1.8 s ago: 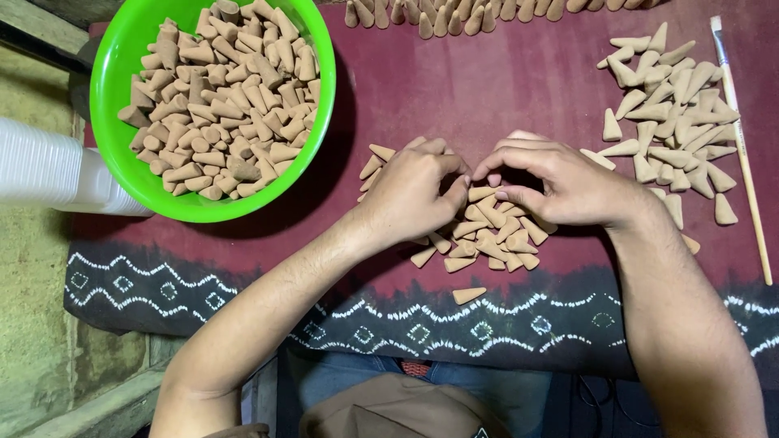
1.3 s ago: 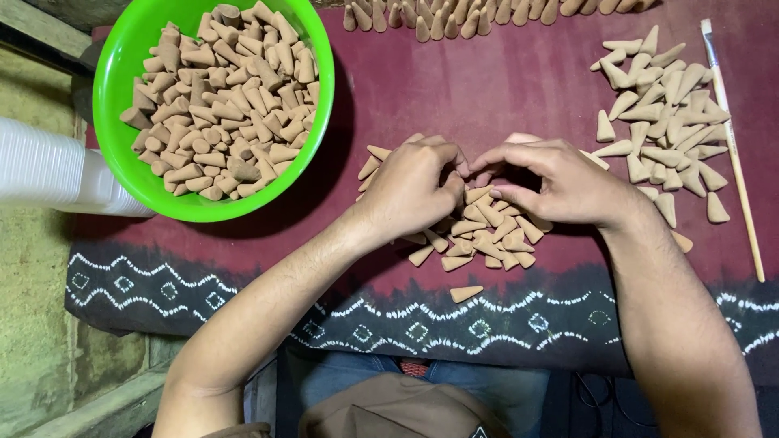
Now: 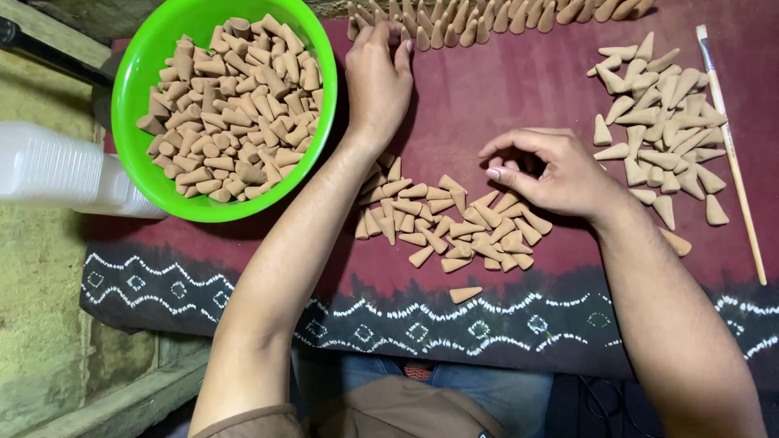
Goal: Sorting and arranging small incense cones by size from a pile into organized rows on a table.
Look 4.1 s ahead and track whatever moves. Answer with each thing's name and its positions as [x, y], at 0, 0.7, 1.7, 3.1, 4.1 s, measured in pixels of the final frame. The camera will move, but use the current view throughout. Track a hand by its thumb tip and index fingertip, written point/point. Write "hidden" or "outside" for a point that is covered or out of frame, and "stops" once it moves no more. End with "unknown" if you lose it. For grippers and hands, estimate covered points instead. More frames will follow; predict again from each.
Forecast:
brown incense cone: hidden [460, 199] [382, 56] hidden hidden
brown incense cone: hidden hidden hidden [494, 158] [373, 44]
left hand: [405, 42]/[403, 33] [467, 154]/[465, 157] [396, 58]/[397, 50] [492, 166]/[496, 151] [383, 48]/[386, 39]
right hand: [490, 173]/[480, 158] [503, 215]/[471, 185] [501, 144]/[502, 127] [503, 169]/[508, 139] [502, 157]/[499, 122]

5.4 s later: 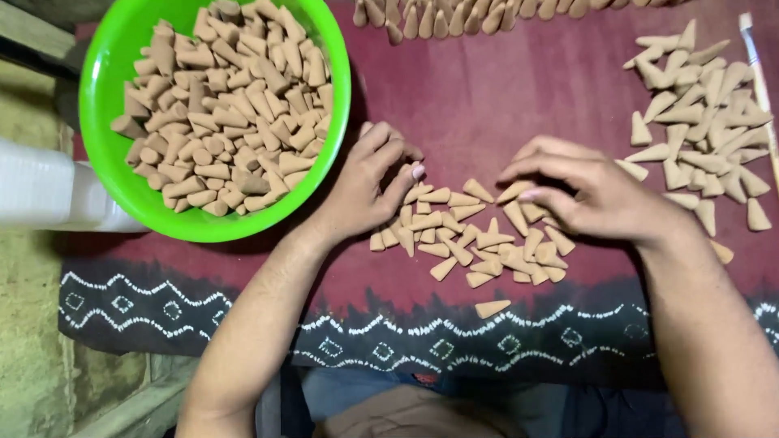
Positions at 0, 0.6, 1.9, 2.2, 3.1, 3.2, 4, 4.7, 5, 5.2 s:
brown incense cone: [516, 191] [519, 142] [528, 15] [528, 15] [528, 15] [528, 15] [528, 15] [528, 15] [528, 15] hidden
brown incense cone: hidden [407, 170] [407, 170] [402, 139] hidden hidden [360, 24] [360, 24] [360, 24] hidden
brown incense cone: hidden hidden hidden hidden hidden hidden [413, 165] [545, 22] [540, 19] [538, 16]
left hand: [420, 168]/[421, 162] [398, 146]/[410, 132] [401, 142]/[405, 130] [409, 145]/[404, 124] [401, 147]/[386, 165] [402, 148]/[386, 165] [378, 142]/[389, 132] [382, 139]/[392, 134] [382, 141]/[390, 141] [395, 144]/[399, 152]
right hand: [521, 196]/[496, 182] [516, 146]/[520, 133] [440, 119]/[440, 97] [405, 134]/[399, 127] [390, 27]/[380, 20] [398, 30]/[377, 16] [433, 164]/[425, 159] [551, 15]/[558, 6] [550, 14]/outside [535, 49]/[542, 49]

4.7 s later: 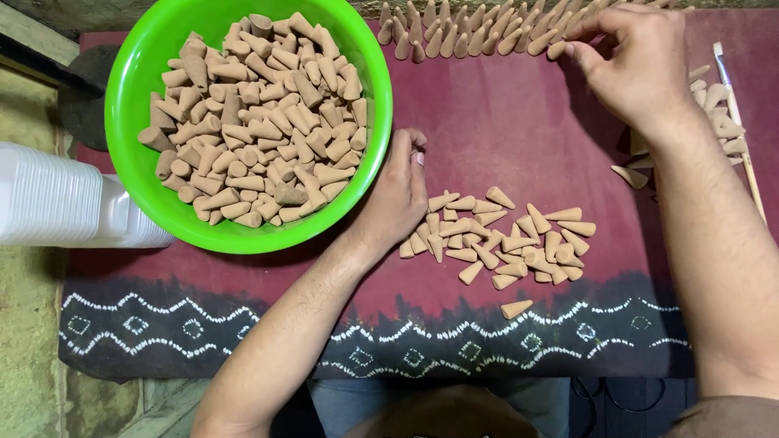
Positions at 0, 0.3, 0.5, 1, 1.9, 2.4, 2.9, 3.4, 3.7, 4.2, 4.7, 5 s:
brown incense cone: hidden hidden hidden hidden [527, 170] [516, 185] [588, 54] [573, 39] stops
brown incense cone: hidden hidden hidden hidden hidden hidden hidden [454, 181] [458, 171] [530, 105] [589, 40] [586, 42]
left hand: [417, 154]/[426, 149] [418, 156]/[426, 156] [429, 159]/[431, 167] [463, 197]/[443, 189] [463, 198]/[454, 191] [453, 174]/[448, 175] [458, 177]/[452, 178] [447, 182]/[458, 172] [450, 170]/[458, 155] [454, 175]/[455, 156] [441, 161]/[444, 150] [441, 162]/[445, 151]
right hand: [562, 45]/[569, 37] [562, 44]/[563, 29] [555, 73]/[560, 74] [498, 233]/[484, 186] [533, 187]/[544, 172] [526, 188]/[538, 181] [602, 45]/[606, 40] [587, 30]/[590, 13] [487, 164]/[484, 155] [543, 104]/[543, 101] [600, 32]/[603, 26] [597, 31]/[599, 29]

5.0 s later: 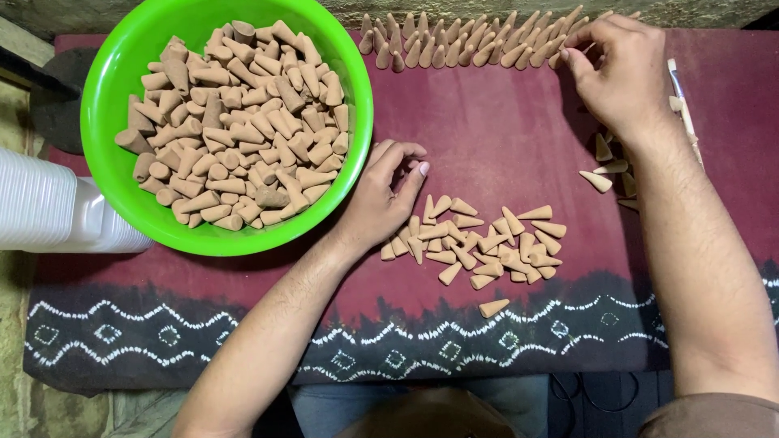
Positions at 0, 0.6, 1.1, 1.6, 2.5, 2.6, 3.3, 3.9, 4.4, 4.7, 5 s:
brown incense cone: [536, 213] [536, 213] [543, 222] [572, 58] [586, 56] [586, 56] [586, 56] hidden hidden hidden hidden
brown incense cone: [550, 229] [550, 229] [550, 229] [550, 229] [548, 221] [550, 227] [583, 132] [593, 55] [597, 54] hidden hidden
right hand: [566, 49]/[568, 47] [523, 155]/[521, 152] [546, 214]/[541, 205] [580, 47]/[585, 41] [546, 229]/[536, 210] [546, 232]/[554, 226] [582, 134]/[578, 127] [596, 45]/[601, 45] [556, 216]/[546, 198] [555, 247]/[536, 227] [562, 261]/[546, 241]

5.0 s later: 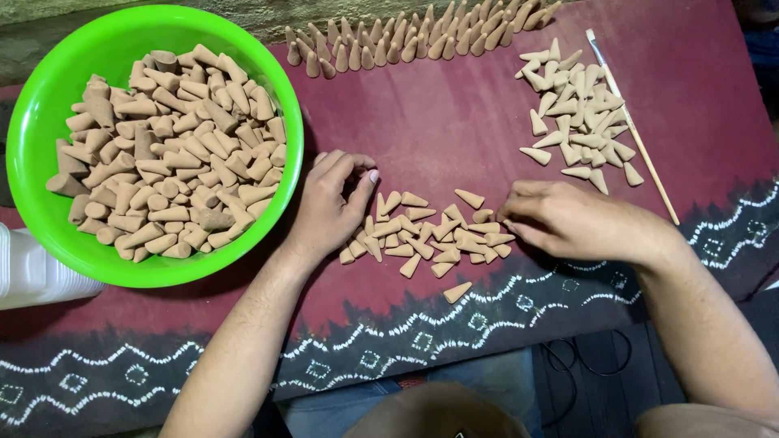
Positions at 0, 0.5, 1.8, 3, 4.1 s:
brown incense cone: [506, 219] [532, 39] [520, 35] [520, 35] hidden
brown incense cone: [470, 198] [470, 198] [470, 198] [555, 31] hidden
right hand: [512, 237]/[496, 220] [532, 28]/[533, 30] [493, 145]/[494, 137] [539, 36]/[545, 31] [484, 214]/[483, 207]

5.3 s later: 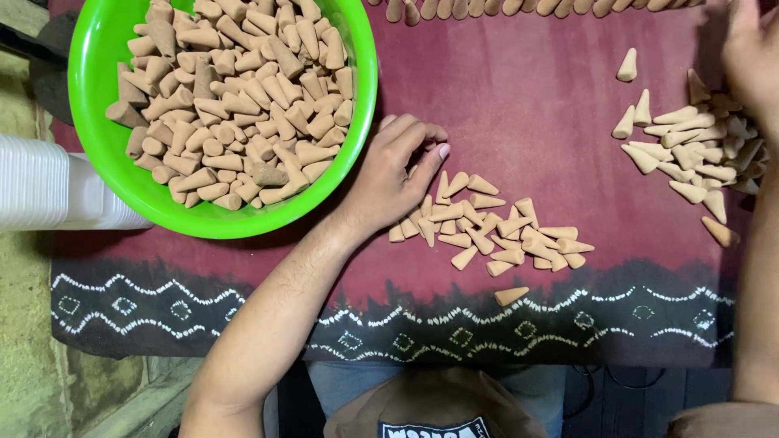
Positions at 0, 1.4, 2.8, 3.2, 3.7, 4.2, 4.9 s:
brown incense cone: [456, 184] [427, 55] hidden hidden hidden hidden hidden
brown incense cone: hidden [413, 177] [413, 177] [413, 177] [396, 142] [481, 124] [493, 116]
left hand: [446, 147]/[446, 142] [420, 62]/[432, 52] [376, 23]/[383, 22] [399, 58]/[388, 24] [395, 160]/[394, 137] [477, 124]/[487, 98] [453, 119]/[457, 110]
right hand: outside/[753, 37] [503, 107]/[501, 108] [497, 118]/[495, 118] [497, 117]/[495, 116] [494, 116]/[492, 116] [488, 130]/[490, 115] [492, 131]/[498, 96]

